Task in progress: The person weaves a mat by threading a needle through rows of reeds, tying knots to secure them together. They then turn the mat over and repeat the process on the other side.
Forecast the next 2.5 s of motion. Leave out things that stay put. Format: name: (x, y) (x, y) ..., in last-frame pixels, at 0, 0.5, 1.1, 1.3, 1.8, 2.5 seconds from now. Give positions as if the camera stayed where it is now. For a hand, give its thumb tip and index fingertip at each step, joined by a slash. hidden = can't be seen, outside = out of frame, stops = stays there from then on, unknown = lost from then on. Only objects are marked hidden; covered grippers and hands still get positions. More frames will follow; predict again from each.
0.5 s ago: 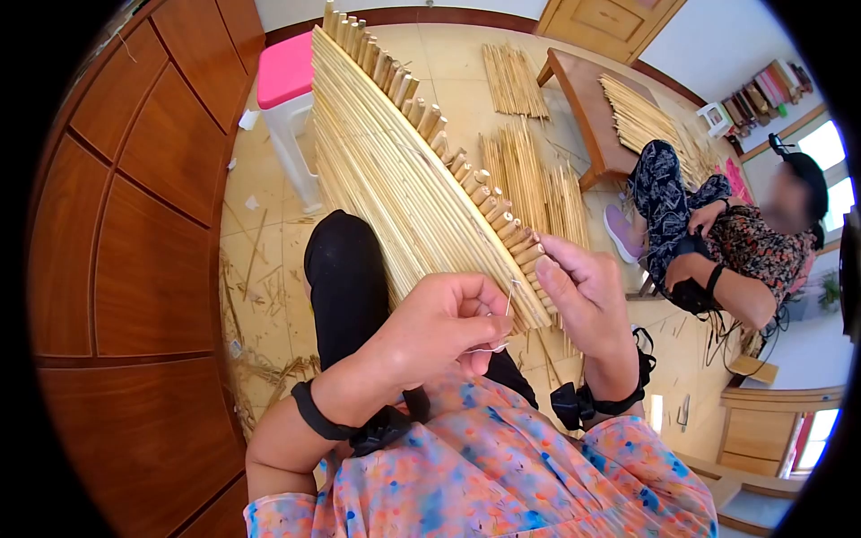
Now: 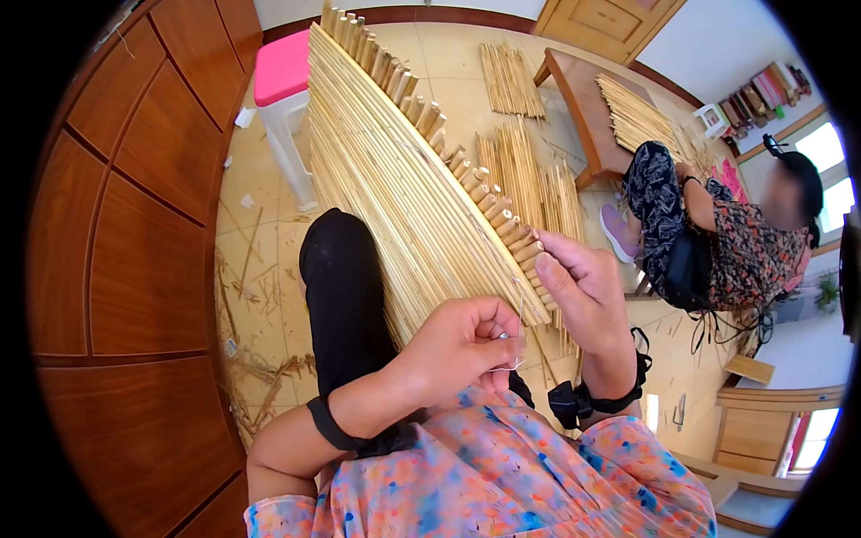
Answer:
woven reed mat: (412, 198) (412, 210) (416, 233) (414, 230) (391, 232) (428, 209)
needle with white thread: (509, 352) (518, 357) (489, 368) (488, 370) hidden hidden
left hand: (523, 346)/(518, 348) (528, 349)/(522, 349) (498, 361)/(497, 359) (496, 368)/(493, 367) (394, 402)/(409, 353) (467, 369)/(464, 359)
right hand: (536, 259)/(530, 239) (532, 275)/(527, 252) (533, 296)/(529, 273) (525, 324)/(525, 282) (424, 394)/(422, 353) (506, 353)/(491, 275)

